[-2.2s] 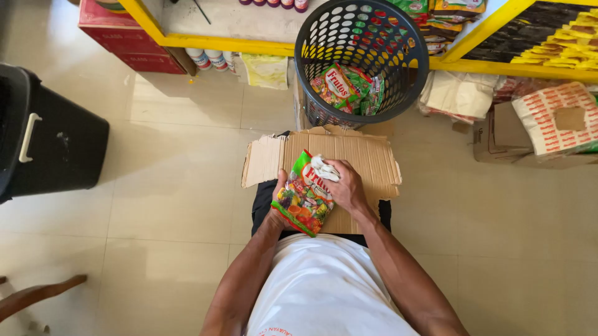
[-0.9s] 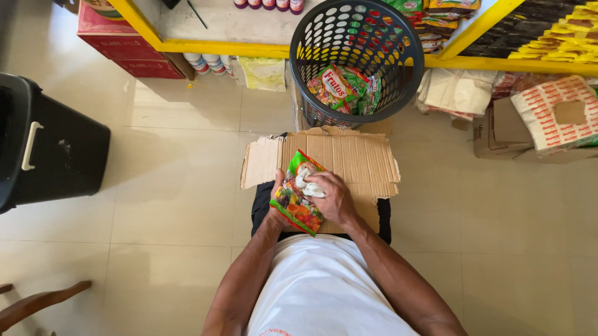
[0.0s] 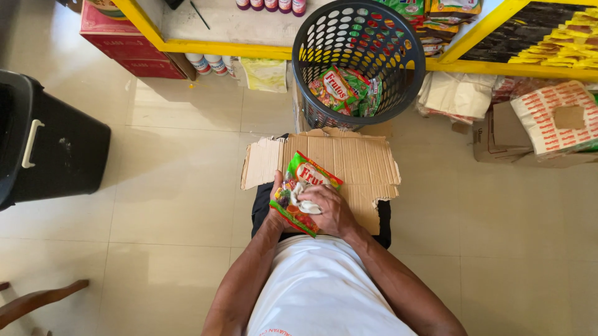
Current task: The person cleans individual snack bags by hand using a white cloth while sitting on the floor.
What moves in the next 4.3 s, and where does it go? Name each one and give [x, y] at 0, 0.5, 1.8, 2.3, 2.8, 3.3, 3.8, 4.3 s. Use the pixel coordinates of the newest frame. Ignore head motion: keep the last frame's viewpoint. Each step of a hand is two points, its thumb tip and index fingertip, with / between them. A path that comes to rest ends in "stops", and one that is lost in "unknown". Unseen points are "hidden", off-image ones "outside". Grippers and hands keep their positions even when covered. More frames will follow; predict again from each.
crumpled white cloth: [306, 200] [307, 185] [317, 195] [305, 216] [298, 206] [319, 192] [316, 198] [304, 180]
right hand: [305, 208]/[298, 198] [309, 193]/[301, 179] [317, 205]/[311, 193] [303, 228]/[298, 219] [295, 217]/[289, 208] [321, 198]/[315, 190] [317, 208]/[309, 195] [308, 189]/[300, 176]

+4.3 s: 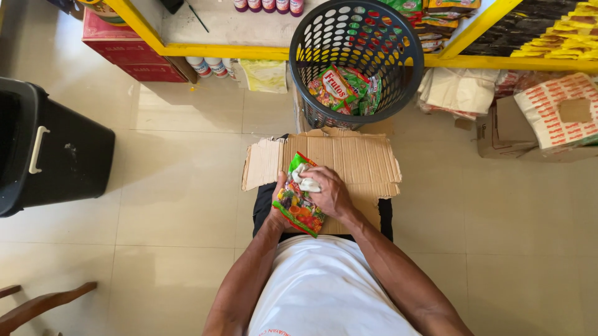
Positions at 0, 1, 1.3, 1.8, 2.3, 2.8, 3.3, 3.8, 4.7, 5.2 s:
crumpled white cloth: [306, 179] [318, 193] [310, 180] [328, 190] [336, 188] [338, 188] [338, 194] [339, 187] [311, 209] [322, 186]
right hand: [309, 188]/[302, 175] [319, 200]/[311, 189] [313, 191]/[306, 176] [327, 203]/[322, 185] [330, 197]/[335, 180] [336, 195]/[337, 182] [338, 205]/[336, 180] [336, 196]/[340, 182] [309, 223]/[306, 208] [318, 198]/[322, 180]

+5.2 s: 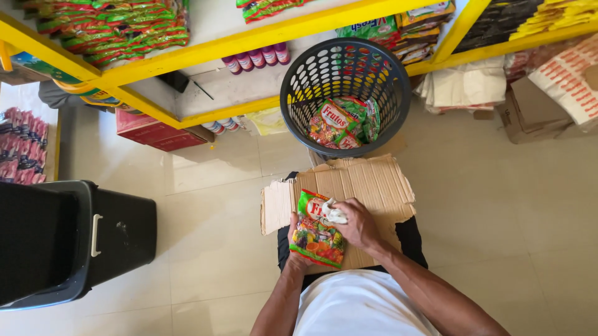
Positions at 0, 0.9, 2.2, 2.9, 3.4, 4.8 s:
green and red Frutos candy bag: [320, 230] [322, 227] [330, 224] [332, 224] stops
crumpled white cloth: [334, 213] [341, 209] [332, 230] [315, 235] [337, 199] [346, 203]
left hand: [291, 212]/[318, 207] [293, 213]/[319, 206] [309, 213]/[329, 214] [297, 212]/[317, 221] [301, 210]/[329, 211] [303, 208]/[330, 210]
right hand: [333, 225]/[333, 207] [338, 223]/[337, 203] [337, 238]/[328, 229] [318, 242]/[309, 232] [342, 206]/[335, 195] [351, 214]/[340, 201]

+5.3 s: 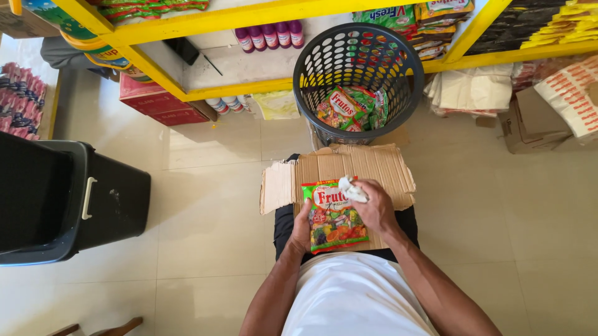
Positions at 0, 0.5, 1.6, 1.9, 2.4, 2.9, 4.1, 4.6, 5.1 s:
crumpled white cloth: [352, 189] [331, 221] [358, 190] [338, 203] [352, 192] [345, 217] [334, 203] [344, 202] [351, 202]
right hand: [351, 200]/[351, 184] [335, 229]/[325, 220] [358, 200]/[358, 185] [338, 212]/[333, 202] [353, 203]/[351, 187] [350, 229]/[342, 216] [337, 213]/[328, 203] [348, 211]/[341, 200] [352, 211]/[345, 197]

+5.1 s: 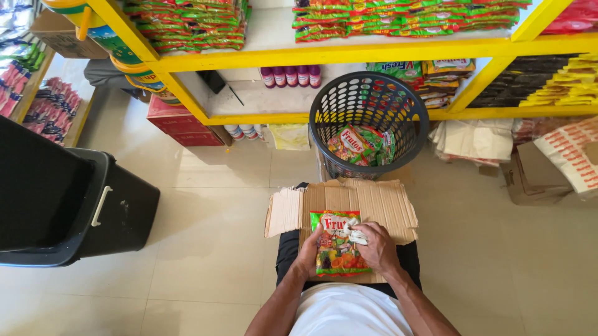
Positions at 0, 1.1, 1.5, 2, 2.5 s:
crumpled white cloth: [356, 233] [349, 239] [344, 250] [363, 240] [365, 244]
left hand: [321, 222]/[342, 229] [322, 228]/[345, 233] [324, 232]/[345, 238] [328, 235]/[346, 239] [328, 238]/[345, 239]
right hand: [357, 243]/[351, 228] [350, 248]/[345, 238] [346, 260]/[340, 250] [363, 250]/[360, 236] [365, 255]/[362, 241]

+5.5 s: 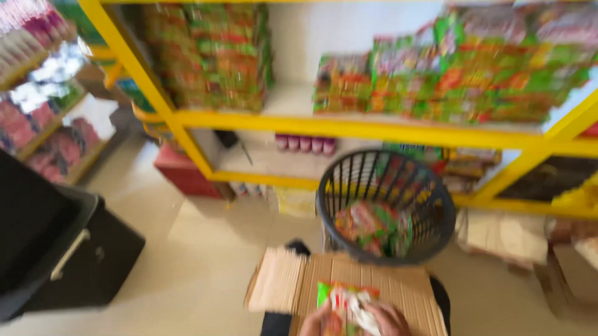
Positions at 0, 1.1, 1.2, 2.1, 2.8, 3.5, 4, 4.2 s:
crumpled white cloth: [364, 315] [367, 309] [378, 304] [357, 312] [372, 306] [369, 310] [366, 316] [363, 316]
left hand: [325, 302]/[338, 303] [337, 292]/[354, 299] [338, 292]/[358, 301] [336, 287]/[351, 298] stops
right hand: [365, 328]/[365, 306] [364, 318]/[367, 301] [376, 315]/[380, 296] [357, 326]/[352, 306] [369, 317]/[370, 298] [366, 324]/[366, 301] [365, 327]/[363, 306] [360, 329]/[360, 308]

